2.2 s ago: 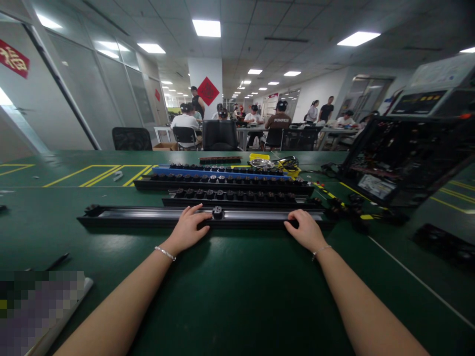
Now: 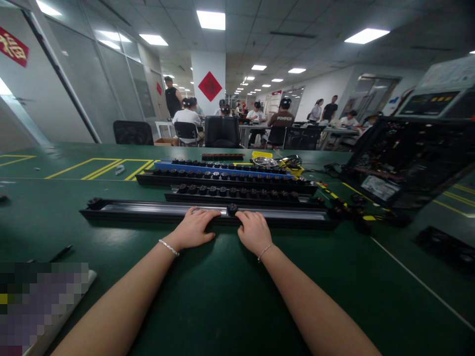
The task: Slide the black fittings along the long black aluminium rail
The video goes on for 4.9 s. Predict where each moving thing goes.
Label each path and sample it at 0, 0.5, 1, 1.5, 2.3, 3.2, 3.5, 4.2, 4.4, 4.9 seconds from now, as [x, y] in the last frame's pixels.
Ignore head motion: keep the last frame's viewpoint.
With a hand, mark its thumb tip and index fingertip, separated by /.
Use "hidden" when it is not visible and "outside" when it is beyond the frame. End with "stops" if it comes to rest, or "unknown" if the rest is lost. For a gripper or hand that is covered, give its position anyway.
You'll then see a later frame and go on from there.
small black fitting: [232, 209] [235, 209] [238, 209] [239, 210] [242, 210] [249, 211] [249, 210] [257, 210] [259, 210] [266, 211]
right hand: [243, 226]/[235, 216] [245, 225]/[238, 215] [249, 224]/[241, 216] [250, 224]/[242, 216] [253, 223]/[245, 216] [245, 212]/[249, 210] [246, 211]/[249, 212] [254, 211]/[257, 213] [256, 211]/[259, 213] [263, 212]/[265, 214]

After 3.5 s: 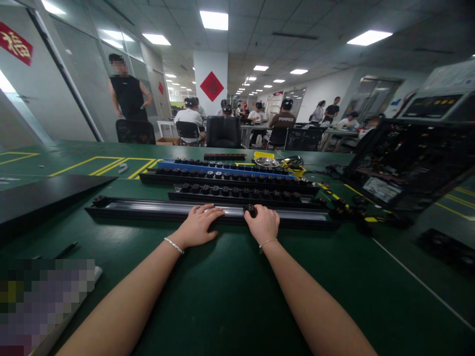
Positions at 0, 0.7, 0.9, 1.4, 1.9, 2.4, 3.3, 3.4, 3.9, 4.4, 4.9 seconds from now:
small black fitting: [252, 210] [260, 210] [262, 210] [268, 211] [273, 211] [277, 212] [279, 211] [279, 211] [282, 211] [284, 211] [292, 212]
right hand: [248, 211]/[252, 212] [257, 211]/[259, 213] [258, 211]/[261, 213] [265, 212]/[267, 214] [268, 212]/[271, 213] [273, 212]/[275, 213] [274, 212]/[277, 213] [274, 212]/[277, 213] [277, 212]/[281, 212] [279, 212]/[281, 213] [286, 213]/[289, 214]

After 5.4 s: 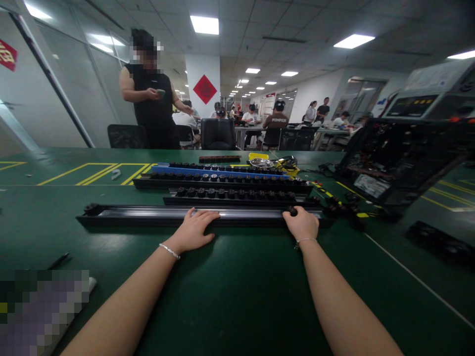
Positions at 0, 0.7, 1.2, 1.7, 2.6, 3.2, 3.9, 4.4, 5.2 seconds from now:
small black fitting: [292, 211] [296, 211] [296, 212] [300, 212] [308, 212] [312, 212] [319, 213] [323, 213] [330, 214]
right hand: [288, 212]/[291, 212] [290, 212]/[294, 212] [289, 212]/[294, 211] [294, 212]/[299, 212] [302, 212]/[306, 212] [306, 212]/[310, 212] [312, 212]/[318, 212] [317, 212]/[321, 212] [322, 214]/[327, 212]

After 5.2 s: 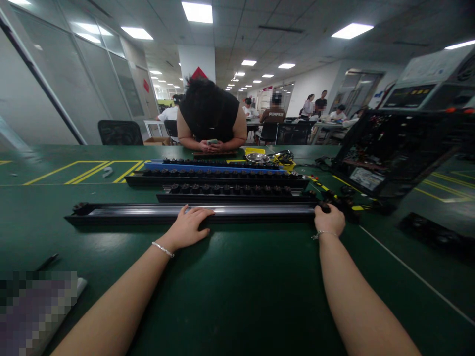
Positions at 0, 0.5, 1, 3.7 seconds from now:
small black fitting: [325, 208] [328, 207] [358, 217] hidden
left hand: [208, 230]/[215, 213] [208, 230]/[214, 213] [208, 230]/[214, 213] [106, 204]/[89, 209]
right hand: [318, 207]/[323, 205] [321, 207]/[327, 205] [346, 215]/[353, 215] [317, 211]/[311, 217]

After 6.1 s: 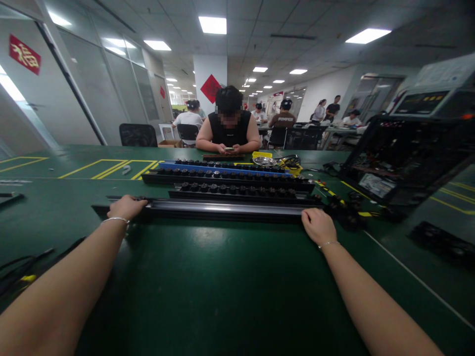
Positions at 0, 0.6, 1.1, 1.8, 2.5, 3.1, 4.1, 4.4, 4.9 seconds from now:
small black fitting: [137, 200] [141, 200] [147, 201] [150, 202] [154, 201] [158, 203] [165, 202] [169, 202] [172, 202]
left hand: [151, 199]/[138, 203] [153, 201]/[139, 204] [155, 201]/[139, 201] [156, 201]/[146, 203] [161, 201]/[151, 203] [164, 202]/[156, 203] [173, 202]/[165, 204] [176, 202]/[169, 204] [179, 202]/[171, 204]
right hand: [305, 214]/[302, 217] [300, 211]/[295, 214] [293, 211]/[291, 218] stops

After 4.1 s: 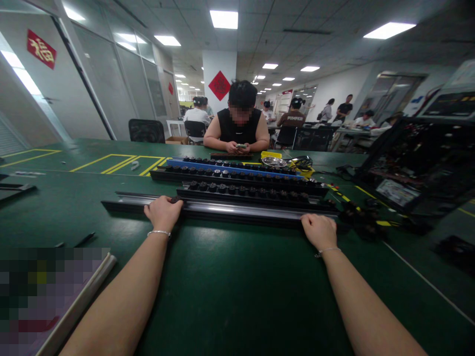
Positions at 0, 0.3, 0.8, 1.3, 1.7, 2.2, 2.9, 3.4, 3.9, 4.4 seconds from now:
small black fitting: [173, 201] [177, 201] [179, 201] [182, 201] [185, 201] [190, 202] [195, 202] [197, 202] [198, 202] [203, 203]
left hand: [180, 201]/[173, 203] [184, 201]/[176, 202] [186, 201]/[178, 203] [189, 202]/[181, 203] [192, 202]/[184, 203] [197, 202]/[188, 205] [201, 203]/[193, 205] [203, 203]/[194, 205] [204, 203]/[195, 206] [208, 205]/[200, 206]

